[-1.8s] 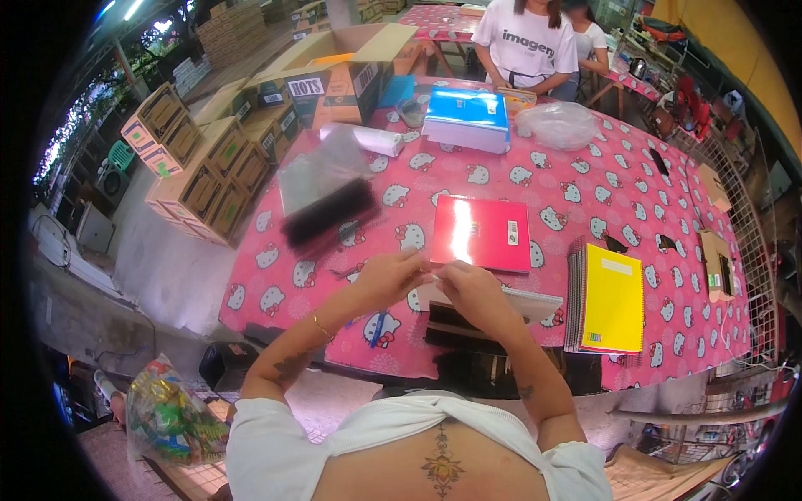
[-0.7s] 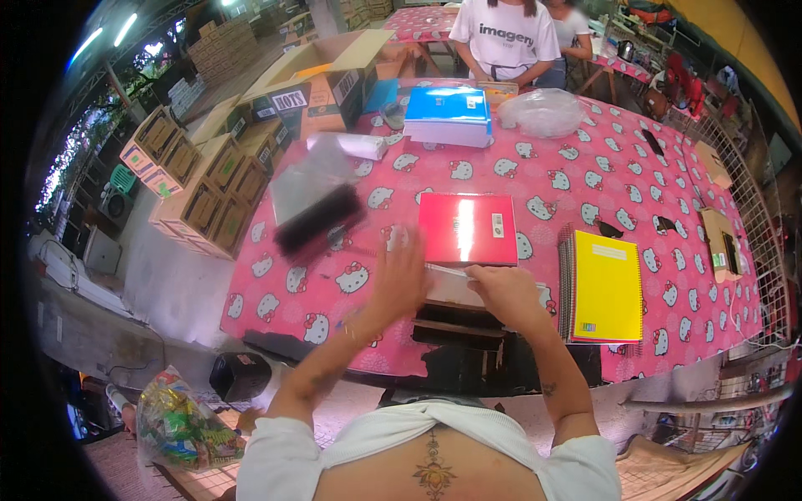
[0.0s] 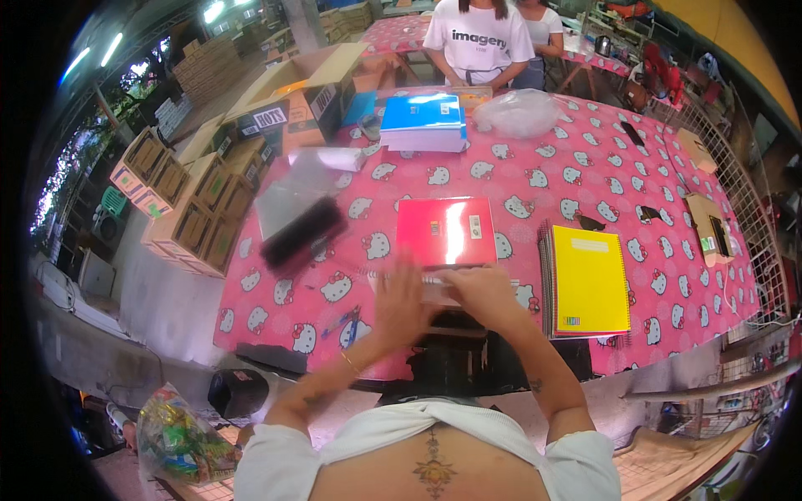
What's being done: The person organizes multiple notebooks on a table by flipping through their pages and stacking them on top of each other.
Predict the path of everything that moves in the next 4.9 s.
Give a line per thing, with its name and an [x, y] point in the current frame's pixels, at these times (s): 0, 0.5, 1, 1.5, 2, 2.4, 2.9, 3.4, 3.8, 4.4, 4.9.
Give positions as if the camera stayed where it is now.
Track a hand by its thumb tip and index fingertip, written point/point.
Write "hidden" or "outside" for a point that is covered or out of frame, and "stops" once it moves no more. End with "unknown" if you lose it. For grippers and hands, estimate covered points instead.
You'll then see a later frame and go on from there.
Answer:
white notebook: [449, 291] [444, 297] [438, 290] [432, 290] [433, 291] [429, 295] [437, 289] [435, 295] [436, 299] [637, 266] [598, 284]
black spiral coil: [382, 277] [387, 280] [391, 267] [405, 273] [440, 272] [453, 281] [470, 282] [466, 298] [471, 300] [667, 264] [607, 281]
left hand: [436, 302]/[418, 263] [430, 292]/[421, 282] [443, 318]/[431, 282] [454, 304]/[436, 256] [479, 312]/[465, 260] [496, 337]/[485, 282] [499, 334]/[491, 290] [488, 298]/[488, 290] [478, 303]/[483, 292] [562, 297]/[584, 292] [548, 314]/[567, 306]
right hand: [455, 295]/[451, 275] [473, 309]/[467, 290] [473, 304]/[469, 290] [474, 300]/[469, 288] [469, 304]/[463, 287] [470, 306]/[465, 288] [478, 304]/[474, 285] [509, 298]/[506, 290] [490, 301]/[498, 291] [676, 281]/[658, 259] [621, 295]/[632, 282]

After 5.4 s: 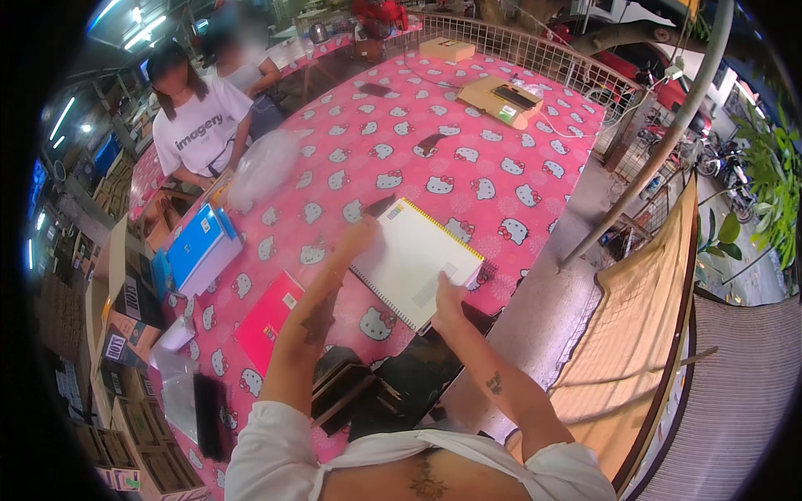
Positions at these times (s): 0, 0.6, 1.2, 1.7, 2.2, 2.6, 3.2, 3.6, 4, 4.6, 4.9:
pink notebook: [272, 323] [272, 323] [281, 320] [285, 336] [302, 365] [303, 380] [319, 374] [282, 403] [303, 388] stops
black spiral coil: hidden hidden hidden hidden hidden hidden hidden [227, 423] [270, 455] [260, 459] [256, 456]
left hand: [386, 221]/[374, 229] [406, 286]/[406, 291] [306, 343]/[302, 333] [299, 355]/[286, 338] [273, 395]/[268, 384] [279, 405]/[271, 396] [284, 414]/[277, 399] [227, 404]/[221, 401] [270, 432]/[266, 416] [264, 429]/[257, 423] [260, 428]/[253, 424]
right hand: [446, 270]/[446, 273] [447, 238]/[451, 234] [347, 303]/[344, 296] [312, 308]/[307, 305] [367, 337]/[354, 324] [366, 345]/[354, 336] [360, 368]/[356, 344] [306, 415]/[285, 385] [272, 409]/[269, 405] [262, 413]/[263, 408] [263, 414]/[262, 408]

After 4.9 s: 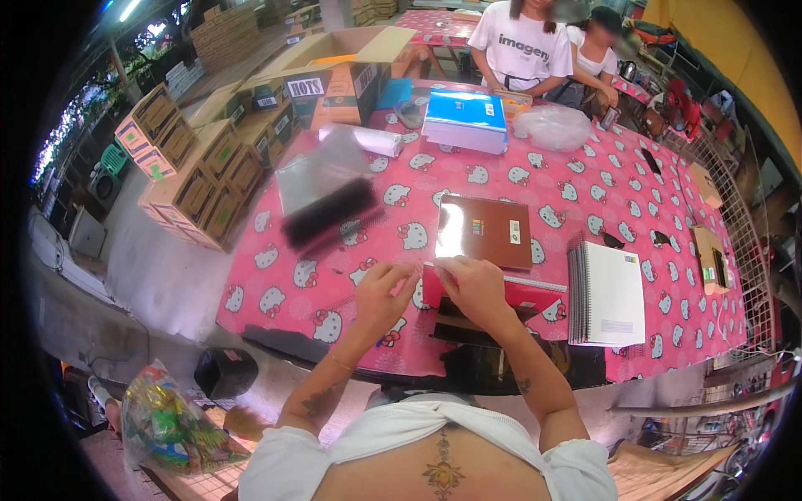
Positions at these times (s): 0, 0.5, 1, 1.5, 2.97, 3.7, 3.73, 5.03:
black spiral coil: [373, 288] [372, 278] [376, 267] [379, 270] [400, 253] [416, 255] [419, 254] [461, 268]
left hand: [413, 275]/[412, 266] [412, 272]/[412, 259] [423, 271]/[425, 258] [432, 277]/[430, 265] [446, 295]/[447, 251] [482, 297]/[465, 245] [483, 291]/[464, 238] [517, 285]/[496, 226]
right hand: [440, 270]/[443, 266] [440, 275]/[441, 267] [443, 276]/[447, 268] [456, 282]/[455, 270] [487, 283]/[493, 276] [489, 284]/[495, 276] [489, 283]/[496, 275] [523, 302]/[517, 282]

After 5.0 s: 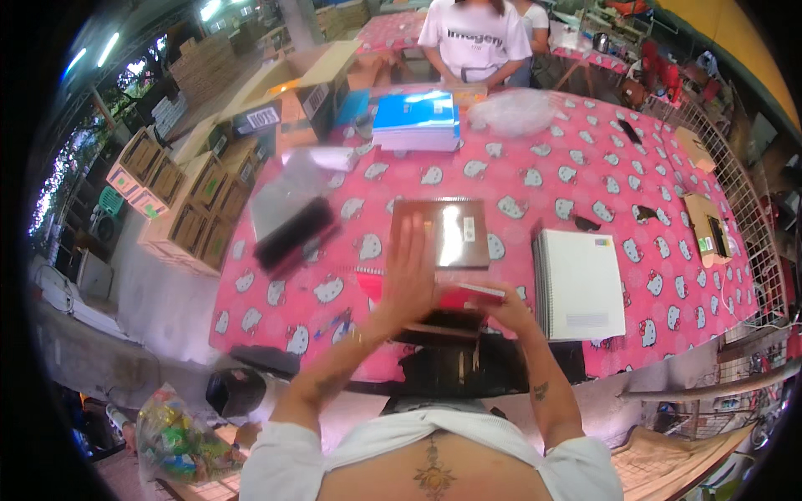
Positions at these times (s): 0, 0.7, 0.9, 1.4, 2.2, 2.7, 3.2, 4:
pink notebook: [430, 292] [427, 285] [428, 284] [428, 282] [431, 287] [423, 292] [425, 290] [577, 283]
black spiral coil: [395, 276] [427, 270] [434, 269] [442, 271] [440, 279] [426, 281] [416, 283] [549, 289]
left hand: [458, 286]/[425, 229] [483, 345]/[474, 294] [487, 352]/[478, 299] [498, 312]/[488, 265] [483, 298]/[485, 290] [484, 303]/[481, 295] [484, 309]/[485, 297] [546, 303]/[562, 305]
right hand: [470, 303]/[463, 282] [471, 297]/[464, 279] [470, 301]/[463, 282] [469, 306]/[464, 279] [496, 297]/[496, 289] [501, 308]/[500, 298] [495, 303]/[506, 299] [603, 334]/[613, 319]

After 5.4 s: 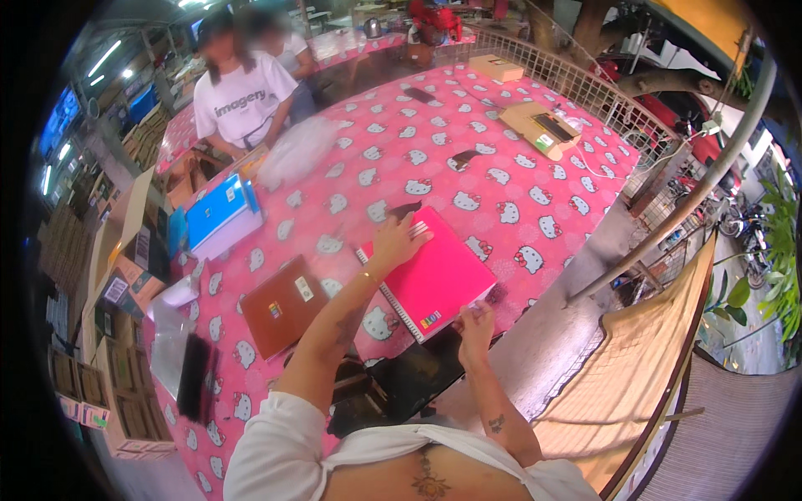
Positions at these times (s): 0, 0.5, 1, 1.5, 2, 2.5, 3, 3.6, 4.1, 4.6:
brown notebook: [287, 306] [287, 306] [288, 306] [260, 302] [325, 343] [327, 334] [321, 353] [280, 376] [289, 367] [296, 368]
black spiral coil: hidden hidden hidden hidden hidden hidden hidden [208, 385] [224, 415] [223, 412]
left hand: [430, 236]/[410, 214] [297, 340]/[292, 325] [284, 322]/[282, 318] [227, 336]/[224, 315] [274, 366]/[271, 357] [271, 373]/[270, 363] [290, 386]/[276, 374] [213, 371]/[201, 360] [235, 391]/[230, 380] [235, 381]/[230, 374]
right hand: [465, 307]/[474, 300] [349, 314]/[348, 309] [333, 275]/[337, 285] [304, 306]/[294, 273] [370, 344]/[362, 323] [375, 335]/[364, 322] [349, 362]/[347, 334] [249, 394]/[236, 374] [245, 376]/[244, 371] [247, 379]/[247, 373]

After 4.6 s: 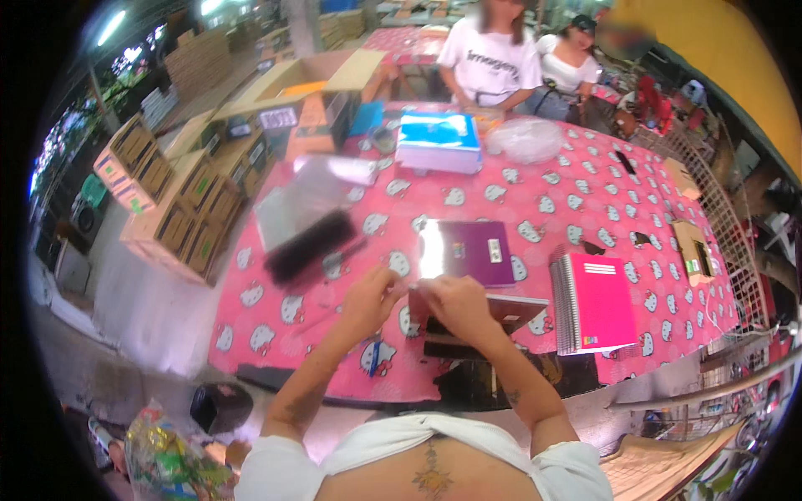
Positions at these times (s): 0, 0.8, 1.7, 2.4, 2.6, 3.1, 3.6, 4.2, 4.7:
brown notebook: [479, 312] [476, 313] [473, 305] [470, 303] [473, 304] [475, 303] [471, 303] stops
black spiral coil: [357, 304] [367, 289] [373, 273] [395, 283] [405, 278] [419, 284] [444, 281] [450, 280] [469, 284]
left hand: [401, 286]/[399, 276] [411, 297]/[411, 285] [434, 319]/[417, 280] [446, 339]/[433, 293] [453, 326]/[443, 281] [456, 300]/[450, 274] [474, 316]/[464, 278] [486, 333]/[476, 289] [513, 310]/[496, 264]
right hand: [424, 293]/[425, 287] [428, 297]/[430, 288] [474, 300]/[469, 286] [471, 301]/[468, 290] [472, 301]/[470, 292] [513, 317]/[523, 273] [503, 315]/[497, 298] [499, 318]/[493, 299] [499, 322]/[492, 301]

